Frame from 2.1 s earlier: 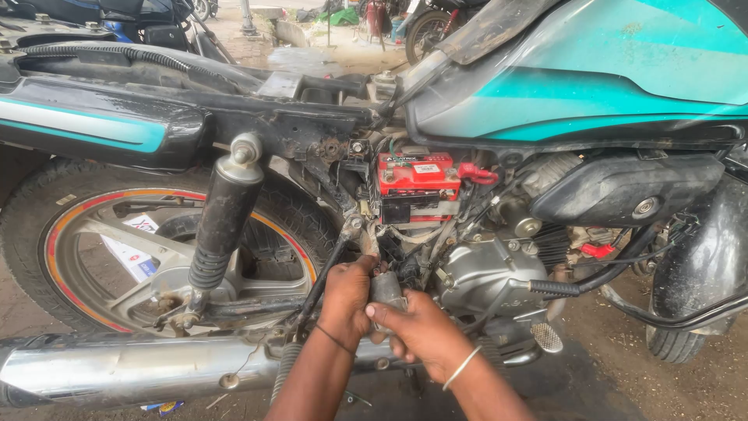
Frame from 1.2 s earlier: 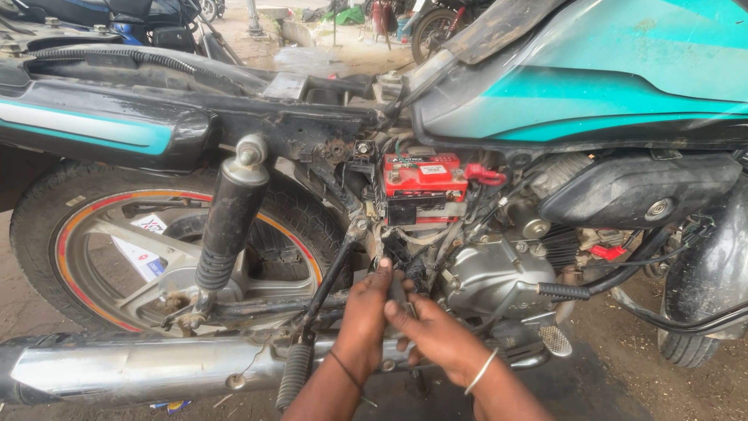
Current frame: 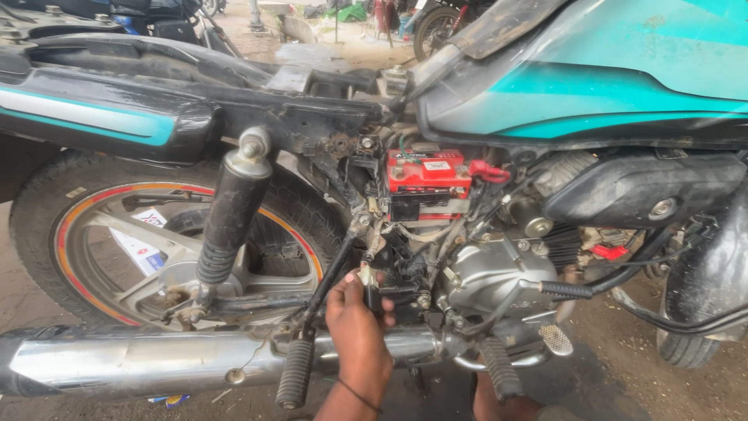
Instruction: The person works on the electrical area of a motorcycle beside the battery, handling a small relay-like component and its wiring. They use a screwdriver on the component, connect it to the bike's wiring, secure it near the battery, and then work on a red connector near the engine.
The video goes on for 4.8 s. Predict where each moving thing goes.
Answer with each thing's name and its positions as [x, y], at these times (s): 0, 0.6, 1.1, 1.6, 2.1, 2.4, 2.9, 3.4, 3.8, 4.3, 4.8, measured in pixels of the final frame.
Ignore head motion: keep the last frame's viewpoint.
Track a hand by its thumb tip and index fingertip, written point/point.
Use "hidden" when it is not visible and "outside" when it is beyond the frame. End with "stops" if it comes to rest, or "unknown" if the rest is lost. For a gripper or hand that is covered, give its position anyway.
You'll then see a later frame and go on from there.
black relay with white socket: [373, 301] [387, 301] [370, 304] [372, 302] [379, 307] [389, 300] [396, 297] [388, 299] [381, 304] [388, 294] [385, 285]
white wiring plug: [367, 275] [385, 279] [370, 280] [370, 279] [378, 276] [385, 276] [392, 279] [383, 278] [379, 282] [381, 277] [379, 267]
left hand: [350, 277]/[362, 276] [407, 287]/[371, 281] [382, 277]/[366, 285] [353, 275]/[363, 280] [363, 261]/[370, 282] [368, 276]/[384, 281] [402, 302]/[383, 277] [372, 281]/[377, 287] [371, 279]/[375, 288] [389, 295]/[363, 266] [390, 296]/[360, 265]

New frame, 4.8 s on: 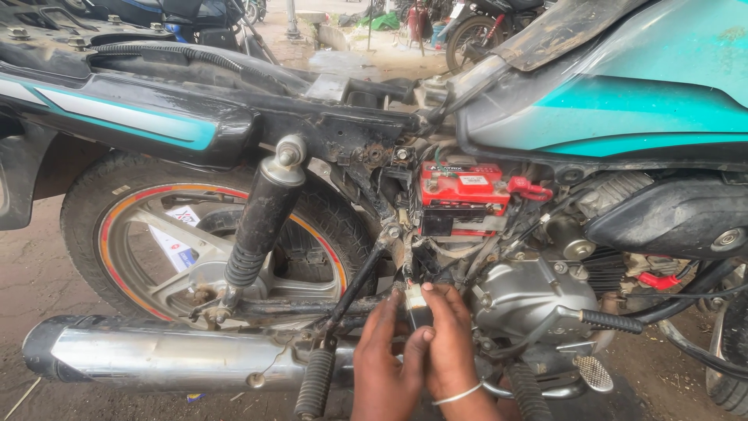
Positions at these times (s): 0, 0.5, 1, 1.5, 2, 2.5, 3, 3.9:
black relay with white socket: [421, 316] [418, 333] [421, 327] [422, 322] [427, 329] [423, 328] [419, 324] [390, 320]
white wiring plug: [415, 296] [415, 308] [417, 301] [417, 301] [422, 305] [419, 304] [411, 303] [389, 297]
left hand: [427, 330]/[395, 292] [396, 293]/[398, 283] [408, 300]/[406, 304] [397, 297]/[402, 304] [404, 285]/[407, 302] [410, 284]/[405, 296] [394, 295]/[401, 301] [358, 287]/[386, 289]
right hand: [431, 289]/[425, 291] [429, 299]/[424, 303] [432, 293]/[424, 299] [436, 288]/[426, 298] [438, 292]/[429, 296] [431, 301]/[418, 287] [436, 284]/[413, 290] [404, 301]/[398, 285]

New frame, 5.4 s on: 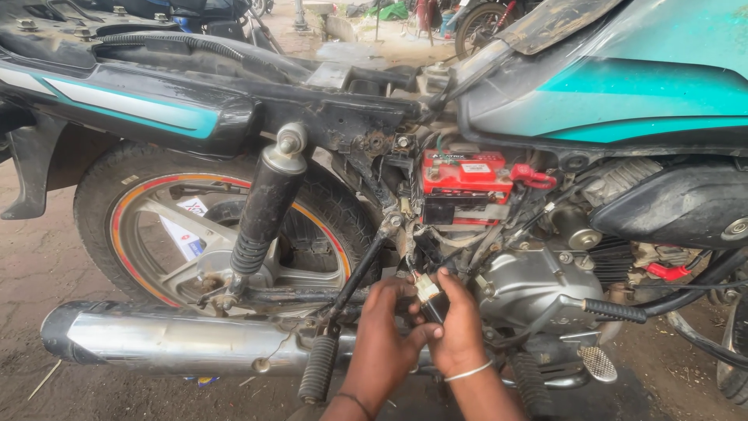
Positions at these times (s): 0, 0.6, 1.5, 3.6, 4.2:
black relay with white socket: [435, 308] [429, 305] [431, 309] [409, 300] [409, 300]
white wiring plug: [425, 287] [420, 284] [421, 289] [403, 278] [403, 278]
left hand: [440, 334]/[411, 293] [436, 332]/[403, 271] [435, 337]/[392, 239] [494, 275]/[493, 256] [312, 144]/[324, 127]
right hand: [444, 272]/[426, 279] [434, 274]/[417, 261] [434, 277]/[415, 267] outside [476, 249]/[478, 220]

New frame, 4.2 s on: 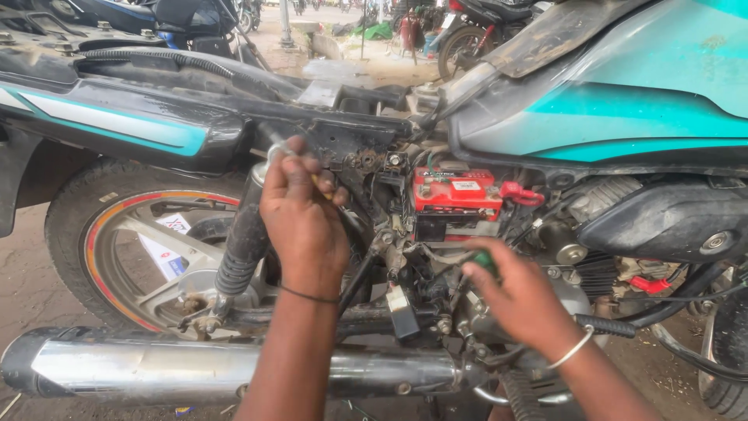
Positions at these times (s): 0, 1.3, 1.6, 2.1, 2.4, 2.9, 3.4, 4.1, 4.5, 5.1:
green-handled screwdriver: [479, 263] [469, 278] [455, 286] [455, 287] [460, 279] [522, 258] [529, 252] [469, 273] [447, 268] [445, 252]
white wiring plug: [396, 297] [396, 297] [396, 297] [396, 297] [396, 297] [395, 295] [394, 293] [406, 300] [408, 300] [410, 311]
left hand: [306, 162]/[319, 146] [438, 281]/[460, 251] [396, 288]/[388, 282] [405, 276]/[406, 273] [400, 269]/[396, 256] [433, 273]/[437, 274] [413, 302]/[419, 301] [426, 306]/[405, 286] [425, 307]/[397, 284] [427, 313]/[402, 292]
right hand: [466, 266]/[467, 238] [467, 293]/[467, 250] [466, 304]/[466, 277] [459, 307]/[465, 278] [474, 300]/[476, 269] [571, 243]/[548, 235] [636, 249]/[538, 281] [552, 257]/[477, 259] [507, 258]/[452, 257] [491, 207]/[449, 234]

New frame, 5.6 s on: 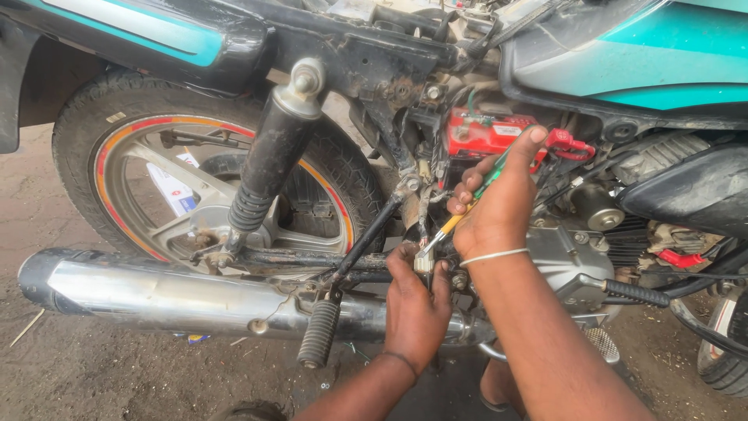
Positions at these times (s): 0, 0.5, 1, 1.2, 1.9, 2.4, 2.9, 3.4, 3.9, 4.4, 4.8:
black relay with white socket: [424, 276] [420, 278] [413, 280] [414, 281] [410, 280] [409, 279] [399, 277] [385, 265] [386, 268] [386, 270] [395, 276]
green-handled screwdriver: [477, 196] [482, 199] [482, 210] [482, 206] [480, 214] [489, 231] [478, 216] [522, 192] [477, 205] [470, 194] [449, 186]
white wiring plug: [423, 260] [421, 260] [415, 261] [416, 264] [410, 263] [407, 264] [403, 262] [393, 239] [389, 248] [390, 257] [401, 263]
left hand: [443, 265]/[412, 246] [439, 270]/[410, 256] [433, 273]/[404, 258] [434, 275]/[405, 258] [425, 274]/[397, 245] [425, 278]/[398, 242] [417, 265]/[392, 248] [393, 249]/[380, 237] [386, 244]/[380, 245] [392, 245]/[385, 238] [400, 247]/[393, 240]
right hand: [548, 131]/[488, 169] [558, 148]/[495, 178] [560, 164]/[498, 187] [557, 157]/[495, 186] [552, 168]/[492, 195] [576, 205]/[501, 216] [562, 175]/[495, 194] [608, 154]/[543, 161] [582, 173]/[489, 195] [568, 154]/[487, 184] [529, 122]/[455, 181]

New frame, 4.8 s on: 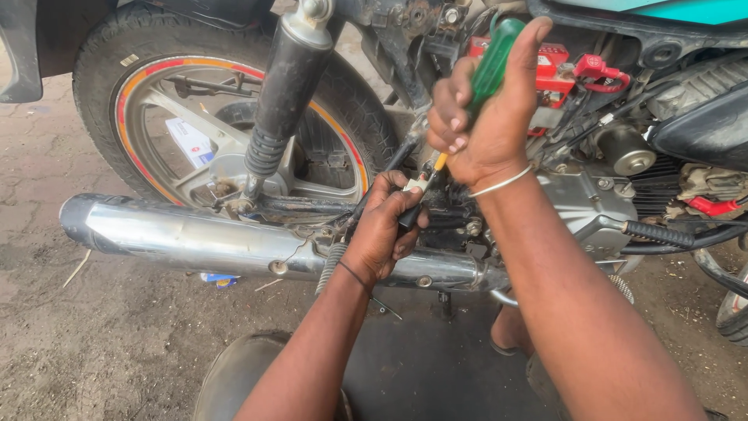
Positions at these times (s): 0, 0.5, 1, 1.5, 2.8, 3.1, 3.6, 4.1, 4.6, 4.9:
black relay with white socket: [409, 213] [412, 218] [418, 220] [417, 218] [430, 223] [432, 259] [435, 311] [494, 315] [481, 243] [474, 197]
green-handled screwdriver: [467, 115] [461, 111] [470, 114] [486, 124] [497, 147] [485, 165] [632, 102] [537, 316] [533, 258] [513, 212]
white wiring plug: [415, 187] [416, 192] [417, 194] [418, 196] [427, 203] [430, 172] stops
left hand: [414, 189]/[406, 183] [418, 197]/[407, 191] [422, 199]/[410, 194] [431, 208]/[407, 191] [444, 226]/[421, 186] [467, 277]/[429, 225] [449, 317]/[441, 296] [509, 333]/[499, 256] [494, 271]/[468, 220] [479, 218]/[465, 176]
right hand: [562, 31]/[474, 110] [541, 15]/[461, 101] [558, 31]/[469, 129] [558, 67]/[479, 131] [542, 90]/[513, 114] [529, 83]/[494, 123] [681, 20]/[631, 86] [501, 331]/[481, 274] [481, 281]/[478, 237] [472, 221]/[471, 187]

